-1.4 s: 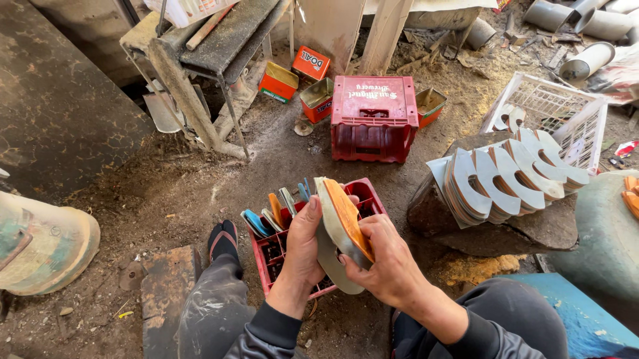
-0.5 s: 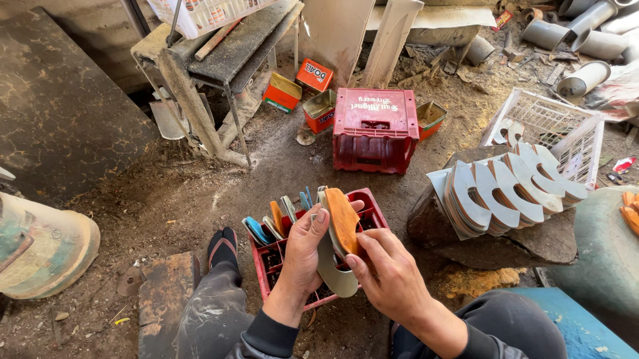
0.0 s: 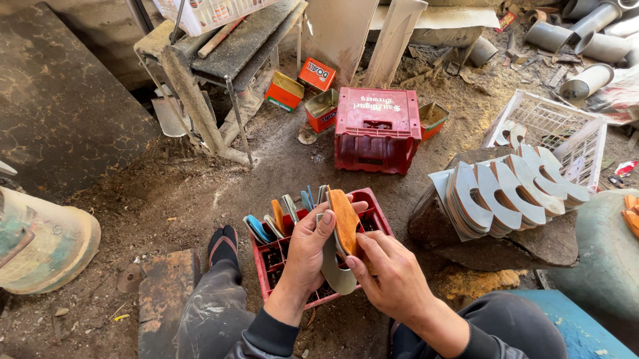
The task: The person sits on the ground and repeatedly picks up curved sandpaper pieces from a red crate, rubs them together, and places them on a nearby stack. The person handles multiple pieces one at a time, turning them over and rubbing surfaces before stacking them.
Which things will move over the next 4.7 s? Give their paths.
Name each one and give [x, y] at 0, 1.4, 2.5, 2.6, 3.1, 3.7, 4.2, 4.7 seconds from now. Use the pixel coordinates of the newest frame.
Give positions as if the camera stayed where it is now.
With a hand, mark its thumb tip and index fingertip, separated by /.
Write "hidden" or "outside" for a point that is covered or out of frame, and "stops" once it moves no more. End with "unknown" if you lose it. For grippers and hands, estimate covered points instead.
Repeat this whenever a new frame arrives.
bundle of curved grey and orange sandpaper pieces: [341, 231] [343, 235] [325, 233] [325, 234] [317, 242] [310, 242] [344, 238] [345, 239]
left hand: [327, 211]/[349, 195] [330, 214]/[351, 200] [298, 199]/[324, 192] [298, 199]/[324, 191] [281, 196]/[312, 186] [273, 202]/[305, 190] [328, 216]/[355, 207] [328, 218]/[356, 205]
right hand: [348, 260]/[356, 238] [348, 264]/[354, 246] [340, 273]/[347, 238] [341, 271]/[346, 239] [344, 293]/[355, 224] [342, 289]/[349, 241] [347, 261]/[358, 259] [352, 253]/[358, 256]

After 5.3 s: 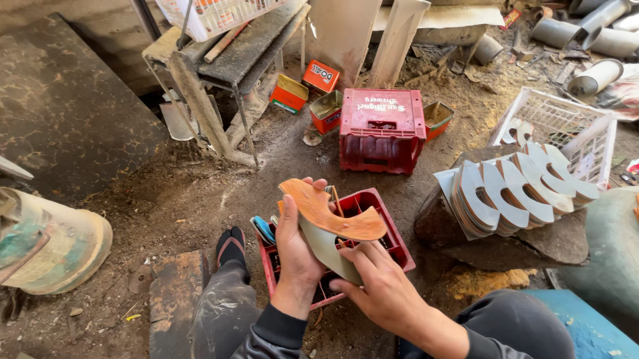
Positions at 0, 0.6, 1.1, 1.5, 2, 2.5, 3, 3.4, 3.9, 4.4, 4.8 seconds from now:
bundle of curved grey and orange sandpaper pieces: [327, 223] [337, 227] [342, 224] [341, 225] [343, 226] [343, 226] [326, 227] [314, 229] [314, 232] [316, 235] [324, 238]
left hand: [284, 197]/[307, 181] [292, 197]/[321, 186] [312, 205]/[342, 190] [315, 206]/[344, 194] [320, 207]/[346, 195] [319, 210]/[345, 195] [295, 197]/[324, 185] [280, 194]/[306, 183] [281, 196]/[306, 185] [286, 197]/[309, 186] [308, 200]/[327, 195]
right hand: [335, 284]/[342, 250] [358, 256]/[367, 230] [349, 263]/[356, 236] [348, 263]/[355, 235] [348, 264]/[355, 236] [348, 264]/[355, 236] [349, 261]/[358, 224] [351, 264]/[351, 220] [343, 276]/[347, 234] [354, 261]/[347, 238] [353, 261]/[350, 255]

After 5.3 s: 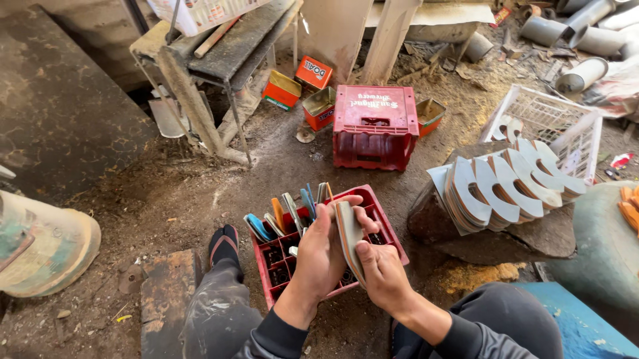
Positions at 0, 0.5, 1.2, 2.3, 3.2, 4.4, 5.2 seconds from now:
bundle of curved grey and orange sandpaper pieces: [350, 239] [354, 259] [338, 233] [326, 255] [343, 268] [335, 270] [347, 234]
left hand: [317, 206]/[359, 200] [334, 214]/[349, 218] [302, 200]/[313, 203] [274, 193]/[283, 228] [311, 203]/[317, 238] [317, 200]/[322, 226] [308, 201]/[334, 202]
right hand: [361, 241]/[359, 268] [367, 251]/[352, 283] [349, 244]/[333, 239] [339, 272]/[328, 283] [352, 259]/[345, 279] [343, 259]/[340, 289] [355, 264]/[362, 246]

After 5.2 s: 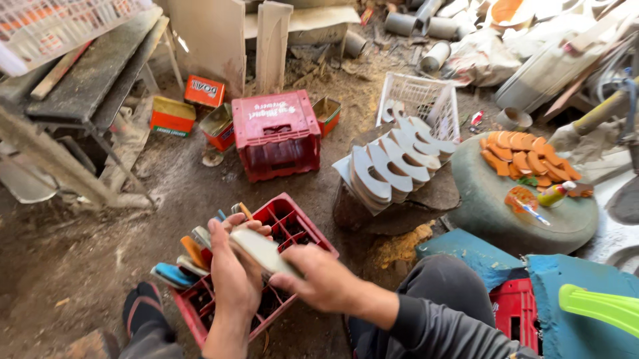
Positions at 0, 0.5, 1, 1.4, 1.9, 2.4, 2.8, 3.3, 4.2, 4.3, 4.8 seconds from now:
bundle of curved grey and orange sandpaper pieces: [262, 251] [438, 115] [420, 126] hidden hidden hidden hidden hidden hidden hidden hidden
bundle of curved grey and stained orange sandpaper pieces: hidden hidden hidden [232, 262] [216, 278] [204, 280] [189, 282] [227, 262] [245, 266] [245, 266] [256, 257]
left hand: [211, 231]/[241, 224] [237, 237]/[248, 234] [255, 237]/[262, 231] [175, 232]/[187, 224] [153, 240]/[165, 231] [166, 239]/[179, 232] [243, 231]/[257, 220] [227, 232]/[240, 224] [246, 229]/[249, 228] [245, 229]/[250, 229] [245, 231]/[253, 223]
right hand: [277, 279]/[281, 258] [431, 132]/[446, 126] [427, 138]/[429, 132] [361, 138]/[363, 128] [249, 284]/[250, 251] [244, 234]/[240, 213] [244, 219]/[247, 206] [269, 270]/[270, 227] [283, 252]/[271, 231] [279, 252]/[269, 231] [274, 234]/[267, 226]

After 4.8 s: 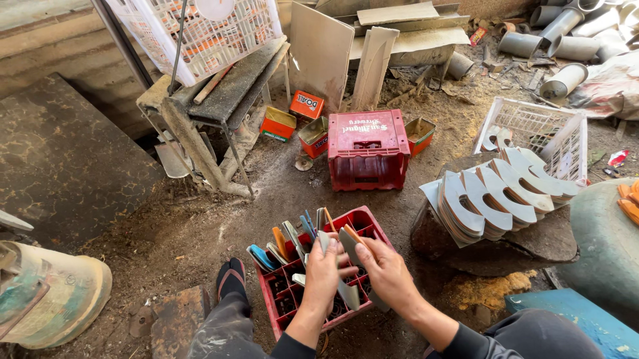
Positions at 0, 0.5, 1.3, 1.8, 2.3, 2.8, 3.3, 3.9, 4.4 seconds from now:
left hand: [332, 236]/[339, 231] [340, 233]/[340, 237] [341, 237]/[341, 247] [342, 237]/[344, 249] [324, 234]/[331, 247] [312, 231]/[328, 220] [322, 233]/[337, 219] [323, 234]/[337, 222] [324, 234]/[339, 224]
right hand: [358, 245]/[351, 236] [355, 252]/[351, 240] [348, 267]/[352, 260] [350, 262]/[351, 243] [358, 249]/[364, 223] [375, 255]/[372, 225] [353, 276]/[355, 246] [351, 280]/[352, 251] [350, 282]/[352, 253]

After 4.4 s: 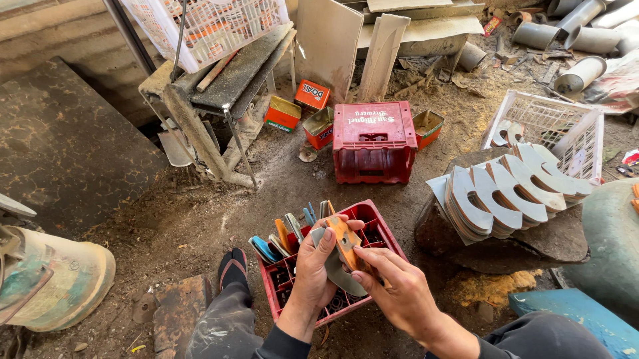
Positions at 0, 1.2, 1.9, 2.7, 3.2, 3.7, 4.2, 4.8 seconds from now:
bundle of curved grey and stained orange sandpaper pieces: [344, 249] [328, 254] [322, 260] [318, 263] [318, 263] [313, 266] [322, 263] [322, 267]
left hand: [328, 228]/[344, 219] [293, 226]/[317, 214] [287, 222]/[315, 212] [286, 221]/[311, 210] [291, 223]/[316, 214] [283, 224]/[310, 215] [292, 225]/[324, 217] [295, 220]/[325, 220]
right hand: [354, 278]/[356, 248] [350, 294]/[360, 243] [348, 309]/[349, 260] [350, 314]/[352, 256] [355, 306]/[348, 266] [348, 305]/[341, 273] [348, 283]/[342, 287] [348, 302]/[340, 256]

